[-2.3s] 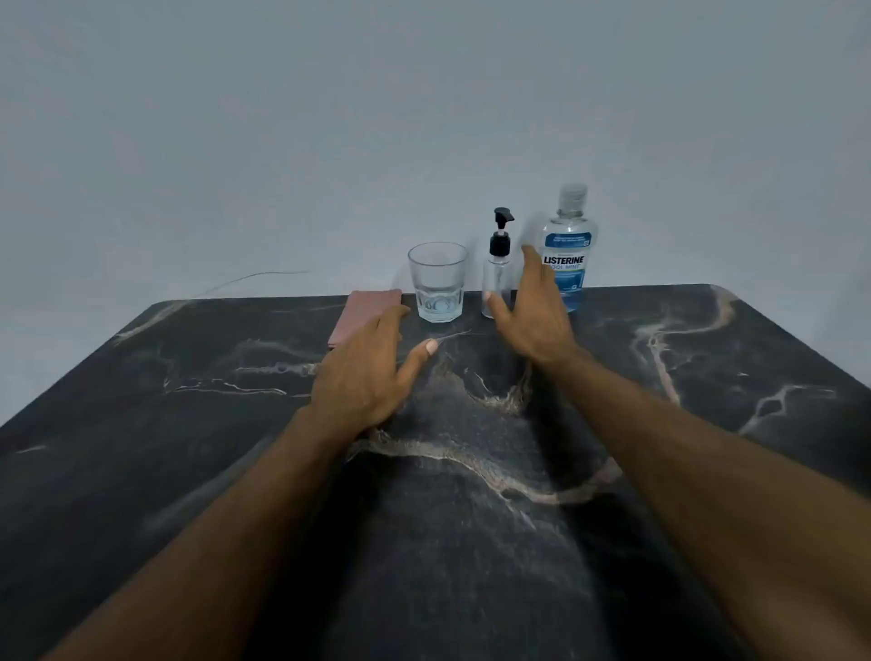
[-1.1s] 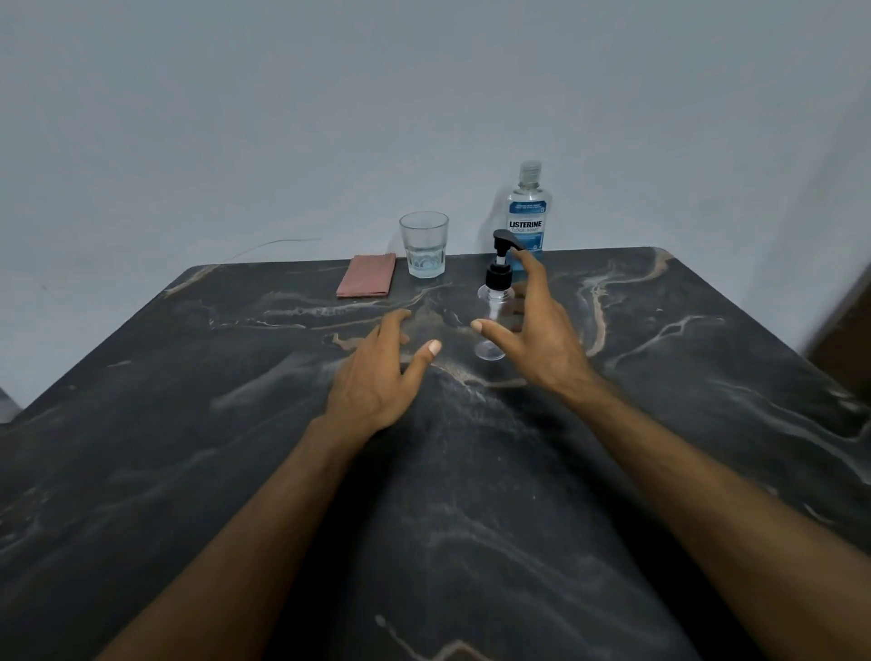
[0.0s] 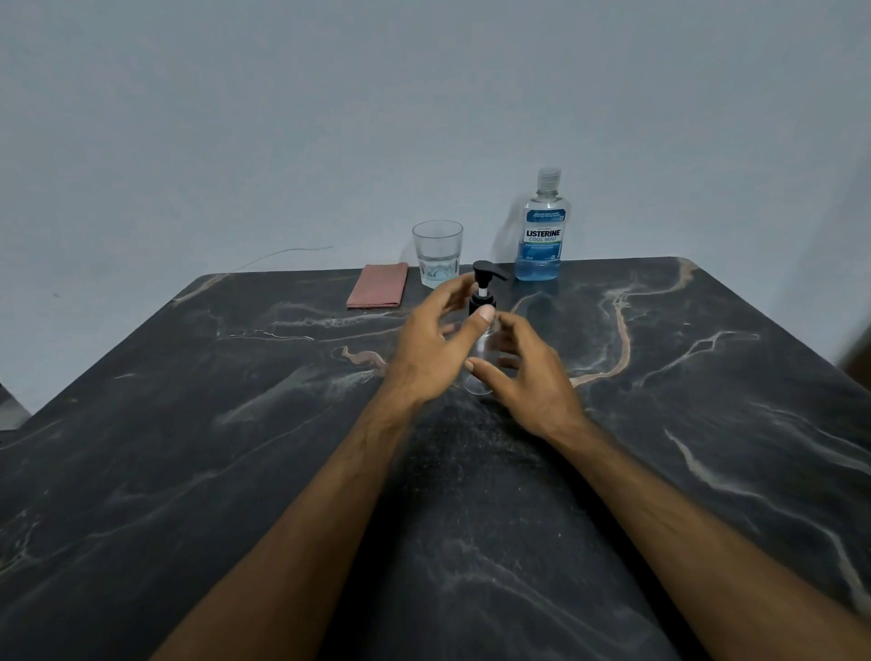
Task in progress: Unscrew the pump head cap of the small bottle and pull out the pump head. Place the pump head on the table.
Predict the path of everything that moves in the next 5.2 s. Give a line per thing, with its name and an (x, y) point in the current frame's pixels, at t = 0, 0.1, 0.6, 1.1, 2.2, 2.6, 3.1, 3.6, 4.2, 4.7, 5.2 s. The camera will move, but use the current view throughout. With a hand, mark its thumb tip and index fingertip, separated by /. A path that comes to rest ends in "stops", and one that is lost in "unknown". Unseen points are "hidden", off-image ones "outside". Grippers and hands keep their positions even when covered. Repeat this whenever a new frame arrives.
black pump head with white tube: (482, 300) (480, 302) (478, 304) (481, 303) (482, 302) (481, 302) (472, 264) (351, 263) (413, 339) (426, 342) (420, 337)
left hand: (487, 309)/(477, 277) (495, 311)/(498, 285) (499, 316)/(487, 296) (480, 306)/(472, 277) (464, 307)/(475, 282) (457, 303)/(461, 282) (477, 281)/(459, 256) (355, 270)/(353, 269) (426, 338)/(405, 344) (439, 340)/(416, 348) (428, 336)/(413, 349)

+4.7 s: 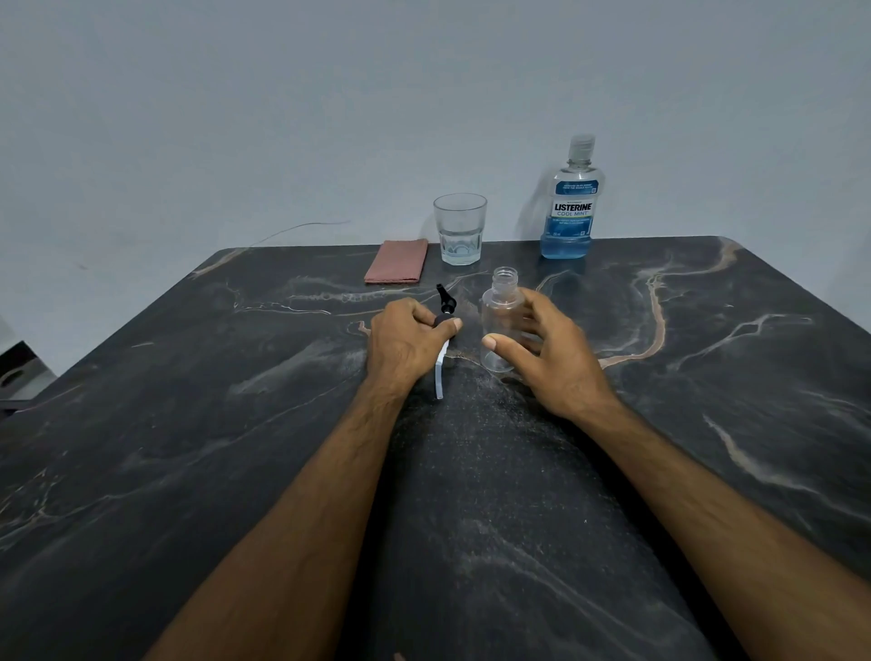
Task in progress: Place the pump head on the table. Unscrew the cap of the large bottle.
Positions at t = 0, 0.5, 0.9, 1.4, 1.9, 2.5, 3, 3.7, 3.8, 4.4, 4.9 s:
black pump head with white tube: (445, 318) (439, 313) (438, 311) (430, 307) (424, 321) stops
large Listerine mouthwash bottle: (573, 207) (573, 207) (573, 207) (573, 207) (573, 207) (573, 207) (574, 207) (580, 229) (585, 239) (617, 334) (590, 364)
translucent mouthwash cap: (581, 147) (581, 147) (581, 147) (581, 147) (581, 147) (581, 147) (581, 147) (587, 161) (595, 166) (641, 238) (613, 261)
left hand: (459, 316)/(435, 325) (448, 312)/(432, 326) (445, 308)/(423, 316) (432, 295)/(424, 297) (465, 304)/(469, 281) (523, 312)/(505, 248) (497, 209)/(501, 202) (470, 212)/(475, 210) (459, 223)/(465, 220) (480, 339)/(481, 319) (584, 425)/(550, 354)
right hand: (482, 337)/(499, 290) (483, 337)/(502, 290) (483, 338)/(502, 290) (485, 329)/(510, 283) (530, 292)/(526, 276) (573, 227)/(610, 209) (551, 209)/(600, 178) (553, 241)/(595, 187) (557, 253)/(603, 192) (576, 356)/(642, 263) (546, 388)/(624, 295)

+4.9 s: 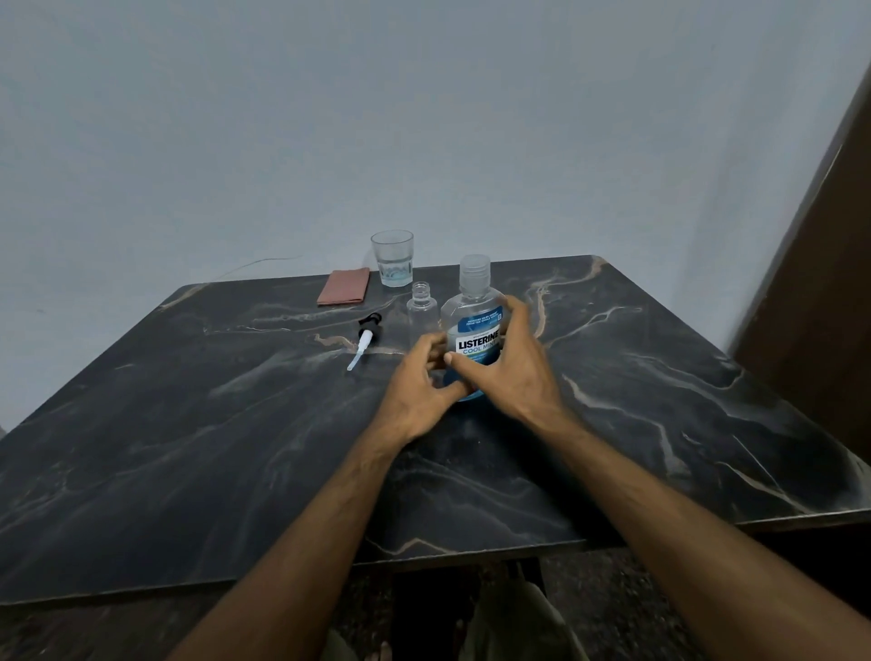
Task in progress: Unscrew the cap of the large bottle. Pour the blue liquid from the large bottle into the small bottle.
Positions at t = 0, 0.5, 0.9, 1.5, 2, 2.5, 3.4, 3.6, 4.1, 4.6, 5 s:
translucent mouthwash cap: (475, 271) (477, 271) (480, 263) (480, 263) (480, 263) (480, 263) (573, 315) (568, 332) stops
left hand: (476, 382)/(454, 339) (478, 373)/(470, 338) (482, 371)/(475, 341) (480, 373)/(474, 345) (480, 373)/(473, 343) (480, 374)/(473, 344) (480, 373)/(474, 340) (480, 375)/(472, 341) (479, 375)/(473, 343) (430, 338)/(434, 335) (417, 322)/(400, 310)
right hand: (446, 357)/(491, 294) (480, 244)/(496, 242) (455, 269)/(476, 255) (459, 274)/(468, 242) (453, 274)/(469, 250) (477, 280)/(457, 263) (557, 319)/(579, 304) (557, 334)/(572, 312) (554, 336)/(575, 311) (494, 355)/(506, 301) (464, 358)/(470, 325)

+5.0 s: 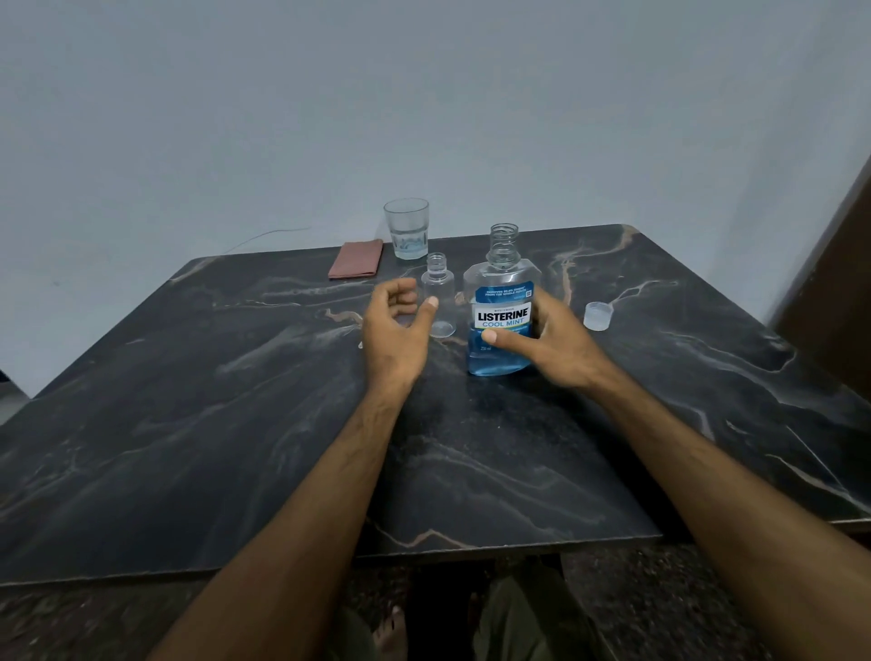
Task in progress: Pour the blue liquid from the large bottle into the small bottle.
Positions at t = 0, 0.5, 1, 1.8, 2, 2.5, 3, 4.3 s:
large Listerine mouthwash bottle: (501, 313) (501, 316) (513, 275) (507, 258) (506, 251) (496, 241) (496, 239) (497, 233)
left hand: (433, 297)/(414, 283) (458, 308)/(422, 280) (453, 308)/(427, 283) stops
right hand: (483, 336)/(490, 300) (486, 337)/(493, 300) (498, 290)/(514, 256) (505, 282)/(506, 247) (506, 277)/(508, 238) (506, 263)/(503, 227) (505, 258)/(502, 222) (510, 249)/(502, 215)

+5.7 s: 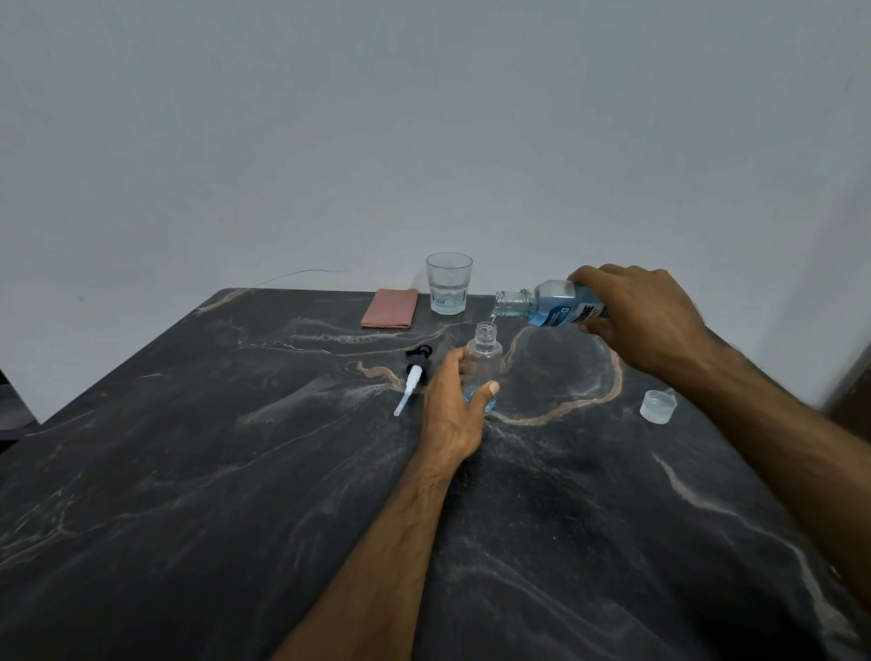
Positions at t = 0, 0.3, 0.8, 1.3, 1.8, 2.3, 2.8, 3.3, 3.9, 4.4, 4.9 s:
right hand: (579, 319)/(570, 280) (579, 318)/(571, 278) (585, 312)/(575, 275) (585, 309)/(575, 274) (586, 308)/(576, 272) (584, 307)/(573, 270) (588, 306)/(576, 271) (589, 305)/(575, 270) (589, 303)/(573, 271) stops

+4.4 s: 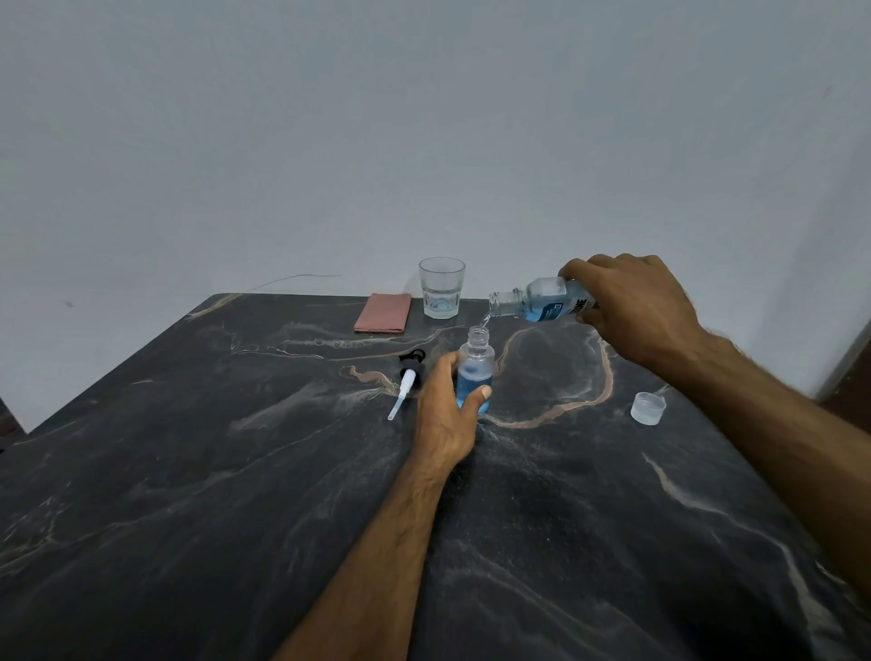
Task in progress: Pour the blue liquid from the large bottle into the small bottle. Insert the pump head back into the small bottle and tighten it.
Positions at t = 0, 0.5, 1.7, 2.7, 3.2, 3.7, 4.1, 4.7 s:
large Listerine mouthwash bottle: (553, 298) (554, 297) (552, 296) (552, 296) (545, 314) (572, 331) (577, 354) (578, 356)
right hand: (582, 305)/(564, 272) (585, 304)/(565, 272) (584, 300)/(565, 272) (583, 300)/(564, 270) (569, 322)/(555, 289) (557, 350)/(564, 317) (561, 370)/(559, 342) (559, 380)/(569, 345)

